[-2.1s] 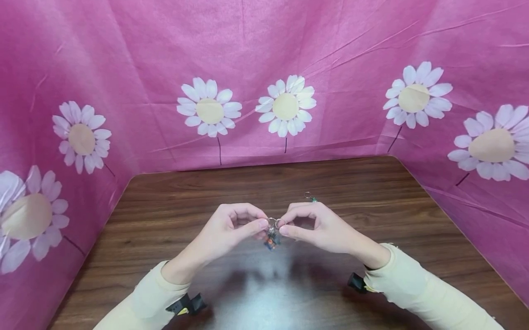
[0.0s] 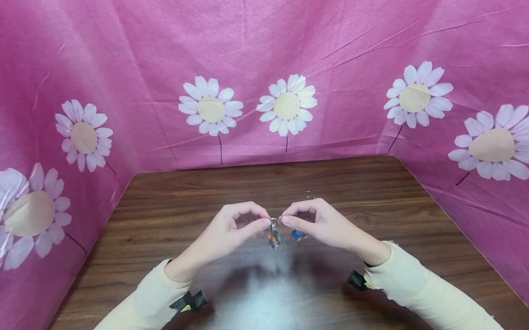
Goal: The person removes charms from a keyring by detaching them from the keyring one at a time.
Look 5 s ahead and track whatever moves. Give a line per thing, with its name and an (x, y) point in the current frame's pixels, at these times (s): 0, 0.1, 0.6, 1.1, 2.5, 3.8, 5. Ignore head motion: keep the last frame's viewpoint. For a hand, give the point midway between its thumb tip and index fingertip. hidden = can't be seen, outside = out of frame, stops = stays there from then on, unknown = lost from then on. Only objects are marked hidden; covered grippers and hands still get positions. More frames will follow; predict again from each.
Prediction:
metal keyring with orange and dark green charms: (274, 233) (273, 232) (274, 230) (275, 229) (273, 230) (269, 227) (269, 223)
blue figure charm with ring: (298, 235) (297, 236) (296, 238) (294, 238) (288, 236) (279, 231) (282, 231)
right hand: (287, 225) (286, 226) (285, 226) (287, 227) (281, 225) (275, 222) (278, 221)

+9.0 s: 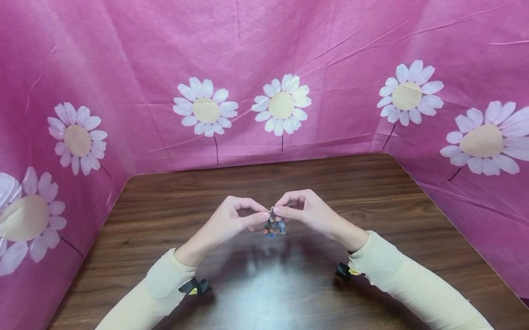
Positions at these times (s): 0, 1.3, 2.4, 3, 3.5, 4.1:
metal keyring with orange and dark green charms: (270, 225) (267, 229) (264, 259) (264, 259) (267, 257) (269, 255)
blue figure charm with ring: (282, 226) (283, 230) (321, 207) (326, 203) stops
left hand: (274, 219) (270, 221) (264, 252) (264, 253) (268, 251) (269, 249)
right hand: (279, 214) (282, 218) (328, 194) stops

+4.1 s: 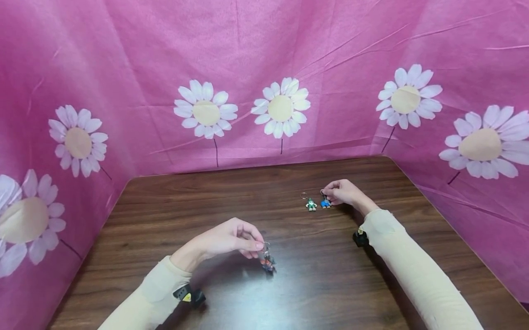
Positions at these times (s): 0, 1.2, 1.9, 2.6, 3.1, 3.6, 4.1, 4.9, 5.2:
metal keyring with orange and dark green charms: (267, 258) (265, 248) (267, 230) (276, 227) (273, 232) (273, 236) (272, 239) stops
left hand: (267, 251) (268, 240) (271, 221) (274, 223) (270, 222) (270, 229) (272, 232) (271, 230) (271, 227)
right hand: (330, 194) (324, 191) (276, 228) (282, 216) (281, 227) (280, 230) stops

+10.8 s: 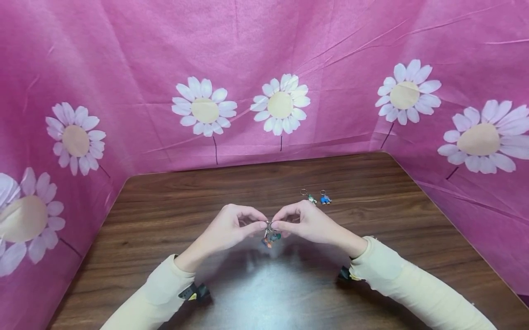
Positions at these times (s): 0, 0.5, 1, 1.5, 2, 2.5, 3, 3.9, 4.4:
left hand: (272, 227) (271, 224) (272, 220) (273, 224) (271, 218) (269, 216) (273, 222) stops

